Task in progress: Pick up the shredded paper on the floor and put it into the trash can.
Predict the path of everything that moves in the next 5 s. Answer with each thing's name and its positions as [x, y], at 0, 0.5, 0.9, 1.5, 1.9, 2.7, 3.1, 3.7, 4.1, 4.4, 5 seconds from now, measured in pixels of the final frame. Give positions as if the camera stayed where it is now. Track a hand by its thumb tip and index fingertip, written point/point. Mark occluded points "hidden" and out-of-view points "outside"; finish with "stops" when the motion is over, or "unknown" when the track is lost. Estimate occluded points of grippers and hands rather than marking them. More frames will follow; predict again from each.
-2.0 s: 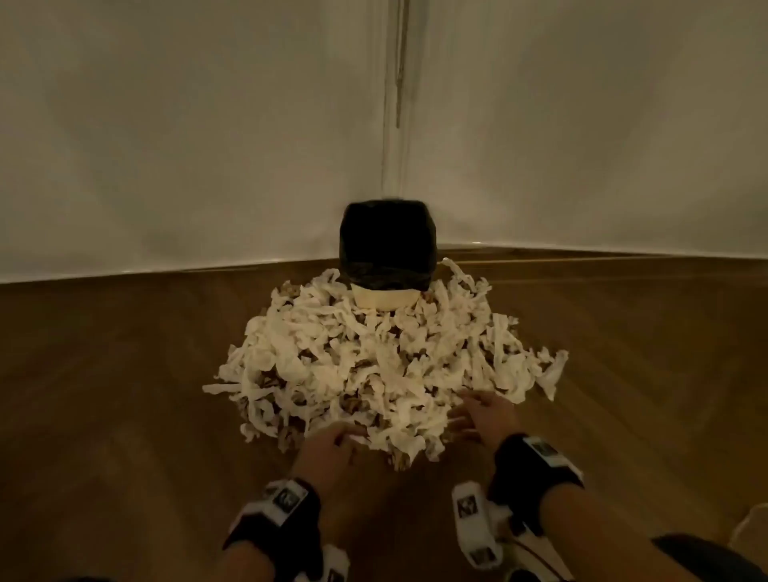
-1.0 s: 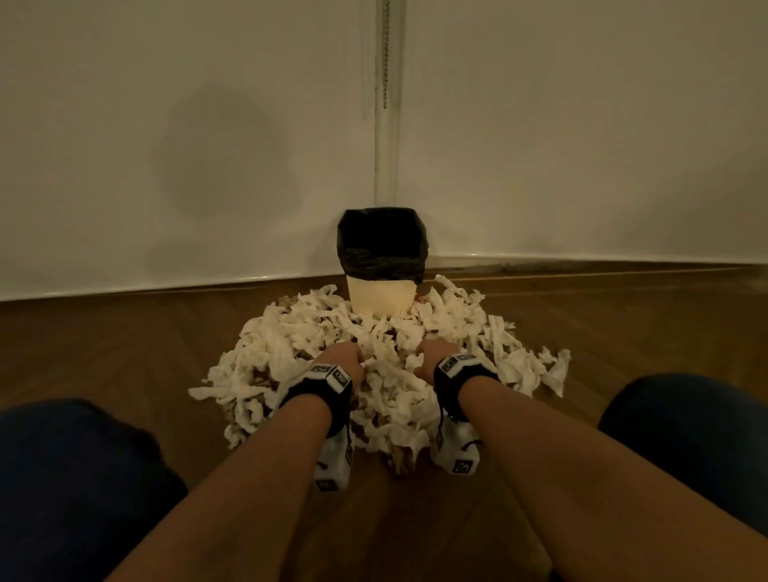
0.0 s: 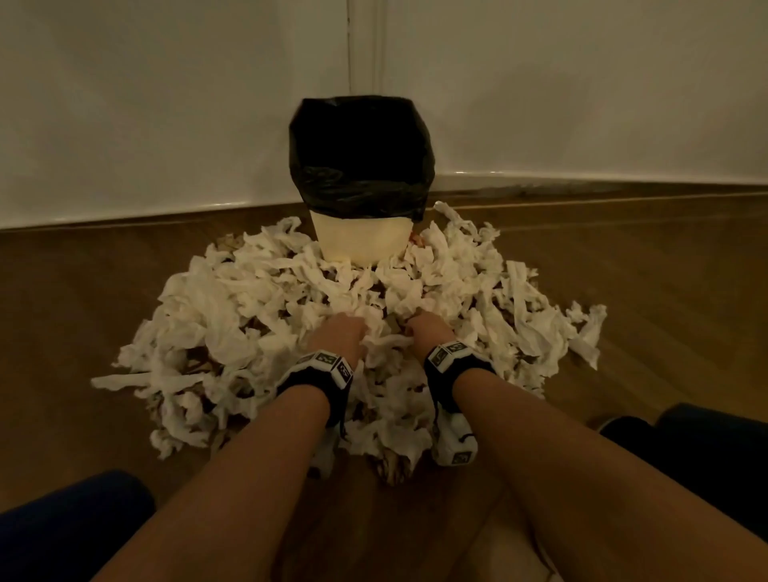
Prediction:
white paper shreds: [370, 322] [370, 323] [362, 267] [372, 40] [370, 69] hidden hidden hidden hidden hidden hidden
white paper shreds: [404, 314] [435, 315] [441, 257] [438, 19] [405, 82] hidden hidden hidden hidden hidden hidden
white paper shreds: hidden hidden hidden hidden hidden hidden hidden [393, 387] [379, 371] [372, 348] [363, 283]
white paper shreds: hidden hidden hidden hidden hidden hidden hidden hidden [451, 349] [462, 336] [454, 262]
left hand: [363, 341]/[359, 333] [344, 313]/[341, 309] [334, 255]/[338, 243] outside [331, 33]/[341, 25] [348, 268]/[361, 264] [386, 395]/[391, 387] [386, 385]/[390, 373] [371, 371]/[377, 350] [375, 356]/[371, 336] [356, 286]/[358, 265]
right hand: [406, 336]/[406, 331] [450, 313]/[447, 308] [455, 264]/[450, 252] [449, 13]/[432, 33] [423, 44]/[408, 96] [465, 269]/[456, 271] [447, 380]/[449, 371] [451, 367]/[437, 338] [467, 350]/[460, 349] [473, 341]/[477, 330] [481, 281]/[477, 267]

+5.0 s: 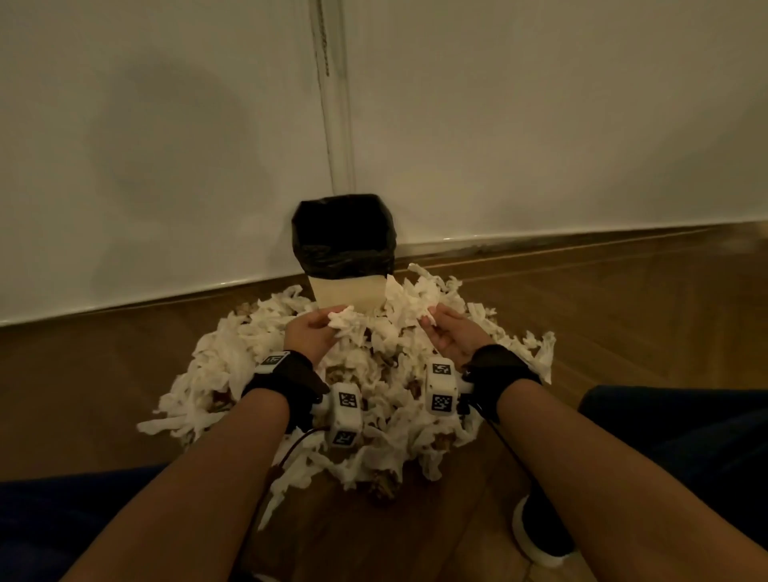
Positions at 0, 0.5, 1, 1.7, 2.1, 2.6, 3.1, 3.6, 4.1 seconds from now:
white paper shreds: [347, 322] [322, 202] [332, 248] hidden hidden hidden hidden hidden hidden
white paper shreds: [412, 301] [380, 203] [360, 241] hidden hidden hidden hidden hidden hidden
white paper shreds: hidden hidden hidden hidden hidden hidden [356, 387] [352, 378] [336, 317]
brownish crumpled paper scrap: hidden hidden hidden [383, 489] [383, 489] [383, 489] [377, 494] [380, 465] [404, 305]
left hand: [342, 323]/[343, 310] [319, 205]/[315, 190] [325, 235]/[307, 216] [387, 362]/[392, 363] [387, 462]/[393, 440] [359, 439]/[365, 437] [344, 379]/[357, 382] [343, 379]/[346, 383] [326, 286]/[341, 290]
right hand: [430, 312]/[430, 304] [393, 216]/[388, 208] [387, 248]/[386, 233] [443, 356]/[437, 353] [431, 408]/[421, 406] [420, 430]/[413, 430] [387, 503]/[369, 483] [378, 473]/[373, 446] [396, 311]/[394, 302]

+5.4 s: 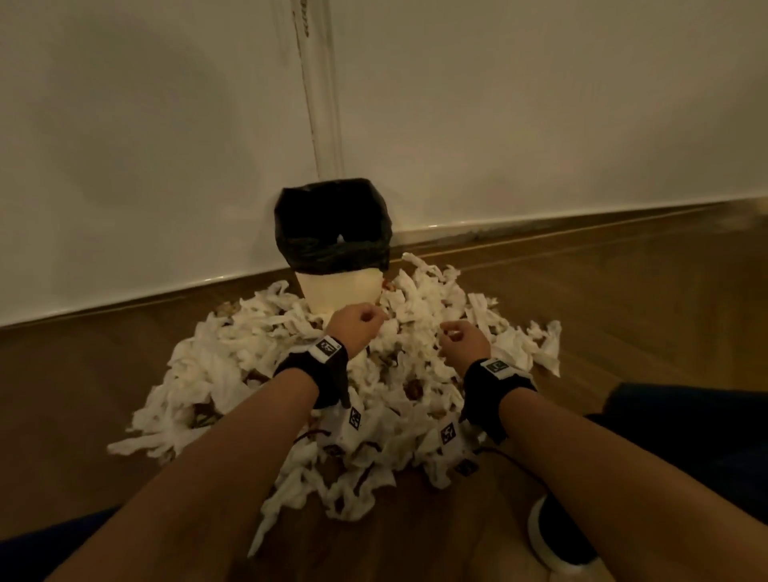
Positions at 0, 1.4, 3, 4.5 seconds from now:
white paper shreds: hidden [368, 409] [300, 223] hidden
white paper shreds: hidden [463, 423] [357, 211] hidden
left hand: [381, 311]/[386, 317] [356, 392]/[355, 385] [294, 201]/[295, 212] [400, 443]/[410, 425]
right hand: [441, 334]/[440, 327] [464, 420]/[458, 416] [346, 180]/[351, 204] [466, 406]/[455, 401]

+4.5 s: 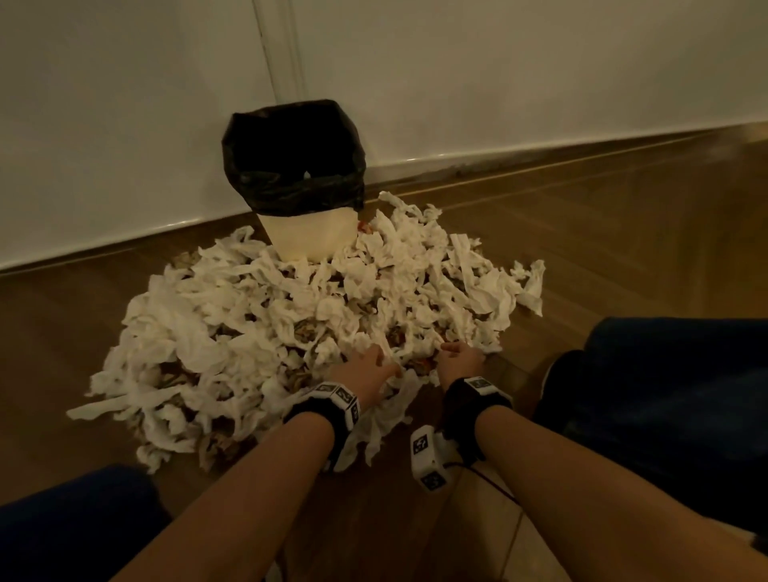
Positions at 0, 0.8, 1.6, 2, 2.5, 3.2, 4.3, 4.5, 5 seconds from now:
white paper shreds: hidden [355, 336] [353, 333] [342, 304] [332, 240] [230, 37] hidden hidden hidden
long white paper shreds: hidden [419, 352] [421, 344] [406, 319] [399, 259] outside hidden hidden hidden
left hand: [383, 391]/[393, 373] [355, 335]/[350, 324] [352, 331]/[345, 331] [336, 317]/[340, 305] [317, 226]/[329, 226] [233, 57]/[222, 36] [258, 149]/[265, 135] [301, 212]/[321, 214] [376, 394]/[391, 375]
right hand: [450, 352]/[439, 347] [389, 399]/[409, 357] [424, 339]/[423, 325] [433, 310]/[434, 298] [429, 229]/[428, 214] outside [366, 135]/[362, 132] [415, 219]/[407, 213] [445, 341]/[440, 341]

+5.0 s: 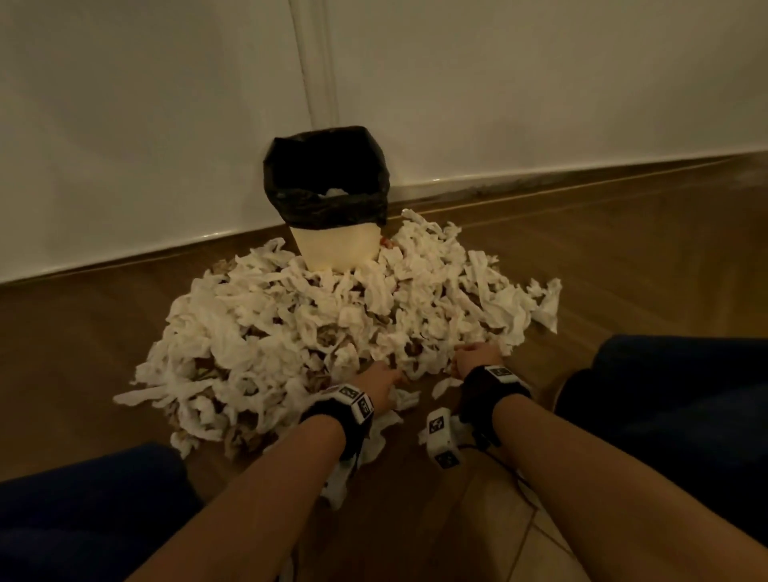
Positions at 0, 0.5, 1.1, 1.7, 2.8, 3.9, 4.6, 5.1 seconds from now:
twisted white paper strip: [383, 426] [383, 426] [379, 400] [385, 435] [382, 401] [371, 360] [345, 311] [295, 142]
small white paper shreds: [445, 385] [445, 385] [445, 385] [445, 385] [447, 386] [449, 364] [424, 347] [355, 137]
left hand: [389, 398]/[405, 382] [370, 428]/[417, 389] [371, 378]/[374, 374] [399, 444]/[392, 400] [364, 399]/[382, 378] [358, 355]/[362, 346] [338, 319]/[345, 311] [285, 148]/[304, 132]
right hand: [458, 352]/[453, 352] [453, 388]/[450, 385] [419, 435]/[425, 397] [438, 406]/[436, 392] [443, 388]/[444, 388] [450, 354]/[452, 356] [425, 340]/[419, 334] [354, 134]/[355, 131]

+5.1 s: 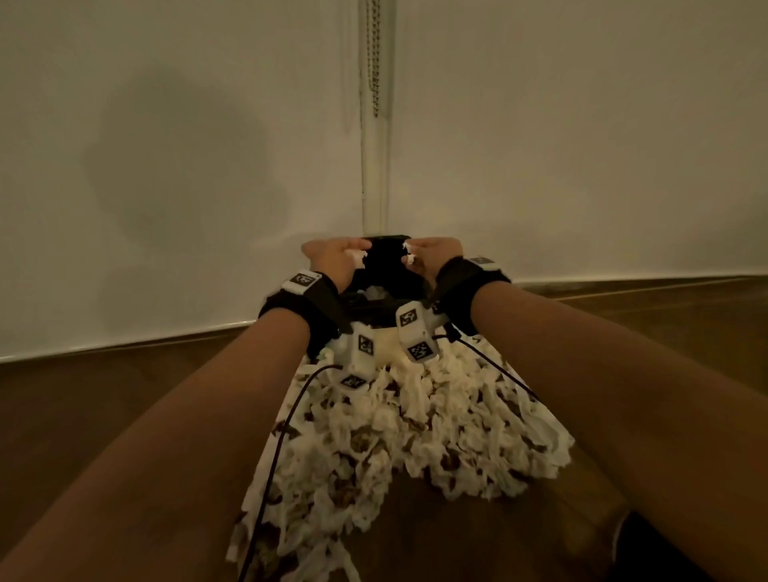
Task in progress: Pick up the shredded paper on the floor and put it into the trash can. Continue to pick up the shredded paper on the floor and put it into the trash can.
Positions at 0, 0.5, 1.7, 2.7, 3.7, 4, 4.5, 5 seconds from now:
twisted white paper strip: [358, 258] [369, 284] hidden hidden hidden hidden hidden hidden
small white paper shreds: [409, 253] [400, 289] hidden hidden hidden hidden hidden hidden
white paper shreds: hidden hidden [435, 483] [401, 446] [386, 412] [394, 412] [360, 294] [356, 263]
white paper shreds: hidden hidden hidden [465, 469] [473, 446] [504, 412] [433, 271] [407, 266]
left hand: [346, 260]/[364, 247] [352, 257]/[334, 252] [415, 481]/[418, 469] [398, 447]/[399, 428] [377, 398]/[394, 400] [399, 418]/[390, 405] [357, 277]/[370, 271] [351, 261]/[350, 263]
right hand: [408, 250]/[407, 246] [415, 280]/[416, 267] [486, 466]/[466, 463] [451, 502]/[452, 476] [464, 441]/[482, 475] [485, 436]/[479, 420] [433, 288]/[431, 283] [407, 272]/[413, 274]

